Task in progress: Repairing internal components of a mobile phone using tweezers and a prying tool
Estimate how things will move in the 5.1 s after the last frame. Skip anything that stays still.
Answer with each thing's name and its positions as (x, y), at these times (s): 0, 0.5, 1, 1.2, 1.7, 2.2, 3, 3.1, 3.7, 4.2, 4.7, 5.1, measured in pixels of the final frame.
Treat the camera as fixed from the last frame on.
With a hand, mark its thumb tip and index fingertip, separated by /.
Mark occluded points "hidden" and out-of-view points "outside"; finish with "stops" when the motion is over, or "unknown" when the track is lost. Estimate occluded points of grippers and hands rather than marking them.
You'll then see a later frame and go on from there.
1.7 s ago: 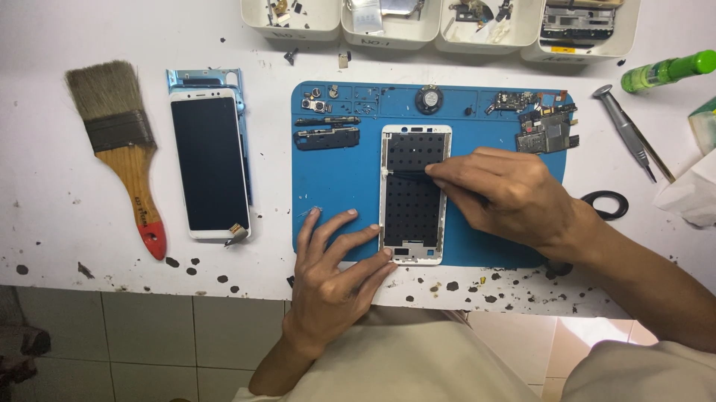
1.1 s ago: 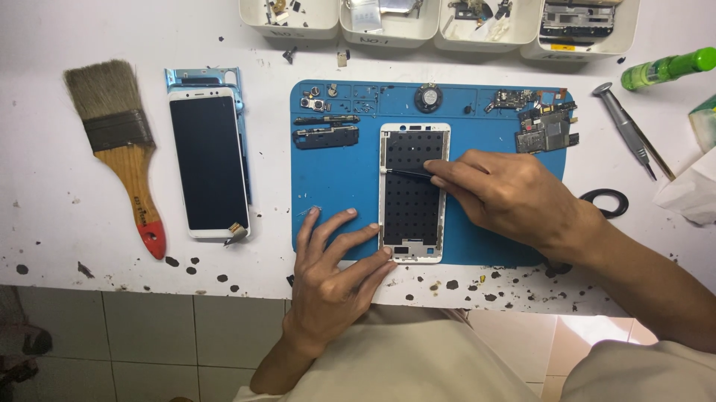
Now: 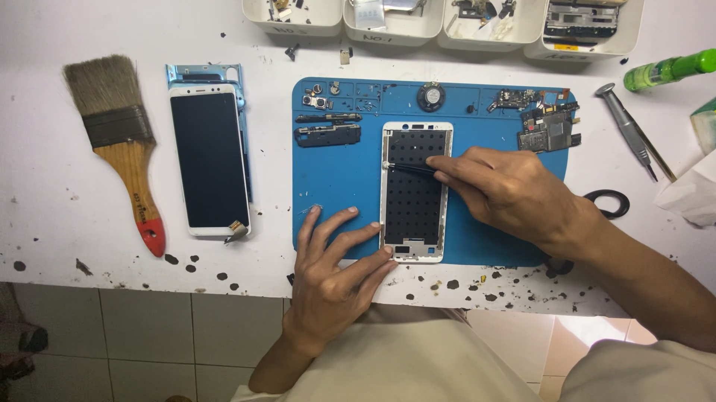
black tweezers: (431, 172) (427, 196) (430, 183) (428, 204) (429, 209) (428, 205) (429, 220) (429, 222) (429, 205) (429, 205) (429, 212) (433, 201)
small white tissue wad: (386, 165) (384, 197) (386, 184) (385, 204) (385, 211) (385, 205) (384, 219) (384, 222) (384, 204) (384, 204) (385, 211) (389, 195)
right hand: (443, 178)/(432, 160) (442, 202)/(427, 186) (443, 193)/(442, 182) (444, 213)/(435, 200) (442, 217)/(442, 206) (440, 212)/(441, 205) (441, 226)/(442, 215) (441, 227)/(440, 217) (440, 212)/(445, 205) (440, 212)/(445, 207) (441, 217)/(442, 209) (443, 208)/(447, 201)

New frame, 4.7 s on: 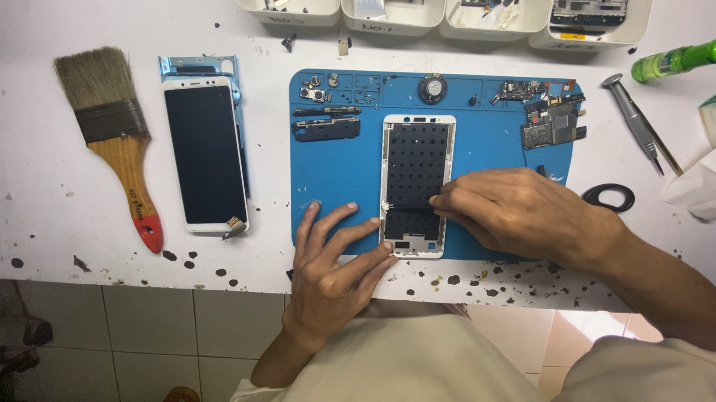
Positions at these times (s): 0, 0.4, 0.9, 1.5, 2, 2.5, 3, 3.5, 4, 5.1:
black tweezers: (430, 207) (434, 196) (430, 199) (431, 194) (433, 172) (430, 192) (431, 184) (433, 183) (431, 227) (503, 156)
small white tissue wad: (385, 207) (389, 190) (385, 196) (385, 195) (387, 166) (385, 191) (385, 181) (385, 182) (386, 228) (463, 130)
left hand: (394, 259)/(392, 247) (394, 261)/(391, 247) (395, 259)/(391, 249) (395, 258)/(391, 248) (393, 258)/(391, 248) (396, 257)/(390, 249) (395, 260)/(390, 249) (396, 261)/(390, 252) (393, 263)/(387, 255) (360, 198)/(382, 195)
right hand: (442, 213)/(443, 204) (444, 203)/(447, 195) (439, 209)/(447, 202) (439, 203)/(446, 195) (440, 181)/(449, 171) (437, 201)/(446, 194) (438, 195)/(445, 186) (438, 191)/(443, 181) (437, 226)/(438, 226) (513, 159)/(503, 145)

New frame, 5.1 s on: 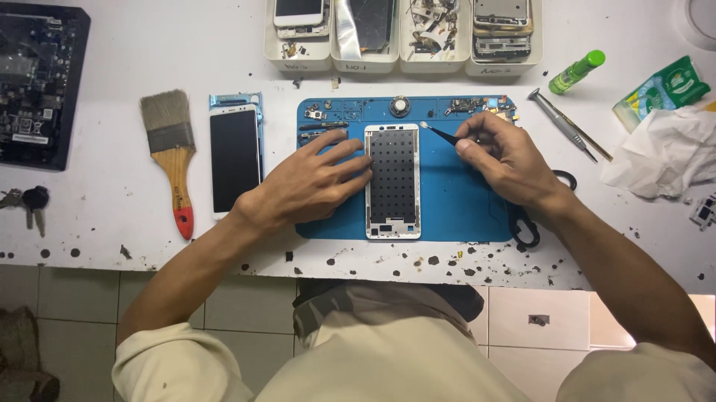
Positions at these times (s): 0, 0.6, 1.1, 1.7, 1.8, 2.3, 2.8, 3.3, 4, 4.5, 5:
white phone frame with black dotted panel: (393, 181) (394, 179) (394, 179) (394, 179) (394, 179) (399, 179) (371, 175) stops
black tweezers: (456, 142) (458, 146) (500, 127) (504, 125) (502, 125) (498, 137) (475, 148) (457, 150) (454, 152) (461, 153) (460, 154)
small white tissue wad: (424, 125) (426, 133) (476, 107) (482, 105) (479, 105) (473, 113) (437, 148) (421, 151) (421, 151) (426, 154) (428, 155)
left hand: (349, 180)/(367, 179) (348, 176)/(362, 176) (345, 137)/(420, 118) (359, 138)/(432, 124) (351, 161)/(438, 152) (354, 192)/(391, 152) (354, 207)/(366, 145) (383, 210)/(393, 167) (382, 202)/(392, 166) (387, 198)/(391, 164) (387, 198)/(392, 165)
right hand: (463, 142)/(456, 135) (464, 149)/(460, 144) (508, 134)/(503, 126) (512, 132)/(506, 126) (512, 132)/(506, 126) (504, 135)/(492, 132) (478, 154)/(478, 141) (464, 156)/(457, 147) (466, 150)/(452, 149) (463, 154)/(462, 149) (471, 149)/(459, 152)

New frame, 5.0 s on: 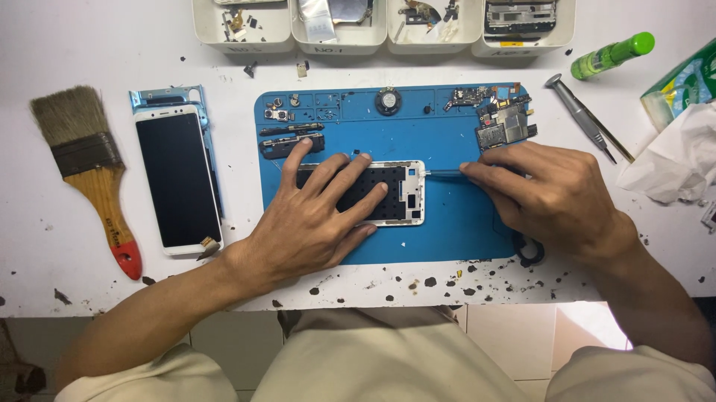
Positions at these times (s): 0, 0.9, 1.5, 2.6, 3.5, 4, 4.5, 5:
black tweezers: (467, 173) (466, 167) (466, 167) (463, 166) (463, 169) (458, 163) (452, 164) (446, 164)
small white tissue wad: (426, 173) (423, 165) (423, 165) (421, 162) (422, 163) (417, 161) (411, 161) (404, 162)
right hand: (480, 168)/(465, 170) (476, 163)/(466, 160) (478, 167)/(466, 163) (470, 166)/(461, 164) (472, 173)/(464, 166) (466, 163)/(458, 160) (458, 161)/(452, 159) (453, 162)/(445, 159)

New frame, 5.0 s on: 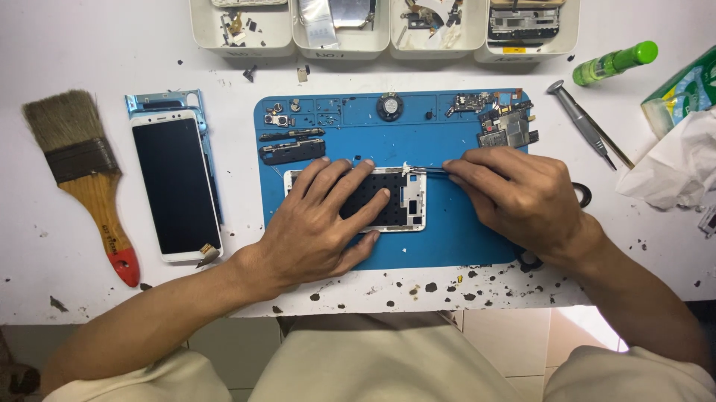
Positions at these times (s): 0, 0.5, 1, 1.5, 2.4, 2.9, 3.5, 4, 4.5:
black tweezers: (449, 172) (468, 178) (464, 173) (470, 178) (469, 184) (467, 196) (469, 180) (467, 218) (486, 178)
small white tissue wad: (406, 169) (425, 175) (421, 168) (428, 175) (425, 188) (426, 201) (425, 181) (426, 228) (441, 173)
left hand: (379, 231)/(383, 192) (378, 233)/(384, 193) (379, 231)/(384, 192) (380, 231)/(384, 191) (380, 230)/(384, 192) (381, 230)/(385, 191) (379, 229)/(384, 191) (380, 231)/(385, 192) (393, 235)/(371, 173)
right hand: (456, 170)/(448, 166) (474, 181)/(469, 174) (472, 175)/(463, 169) (479, 179)/(470, 172) (475, 186)/(469, 180) (475, 198)/(464, 189) (476, 183)/(471, 173) (476, 224)/(463, 212) (491, 184)/(475, 168)

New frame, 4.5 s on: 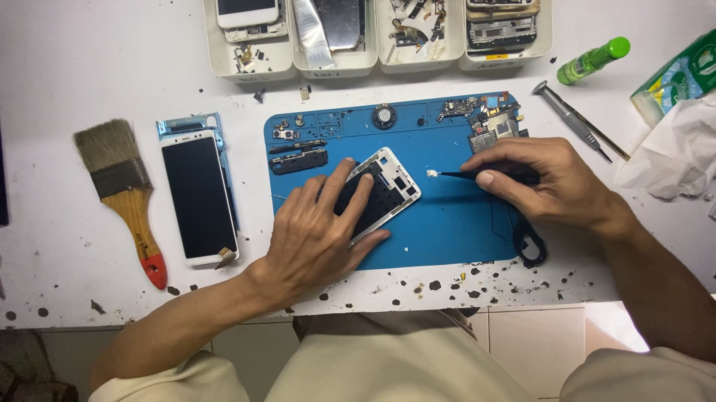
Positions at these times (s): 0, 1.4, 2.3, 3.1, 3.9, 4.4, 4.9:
white phone frame with black dotted panel: (360, 205) (369, 226) (374, 222) stops
black tweezers: (474, 175) (463, 173) (436, 163) (430, 161) stops
small white tissue wad: (432, 173) (417, 164) (396, 161) (390, 158) stops
left hand: (391, 233)/(367, 177) (364, 304)/(374, 252) (372, 293)/(389, 245) (372, 290)/(388, 245) (371, 300)/(385, 244) (387, 223)/(384, 169) (388, 220)/(386, 166)
right hand: (479, 180)/(464, 167) (466, 184)/(453, 164) (434, 166)/(427, 155) (429, 166)/(422, 152) stops

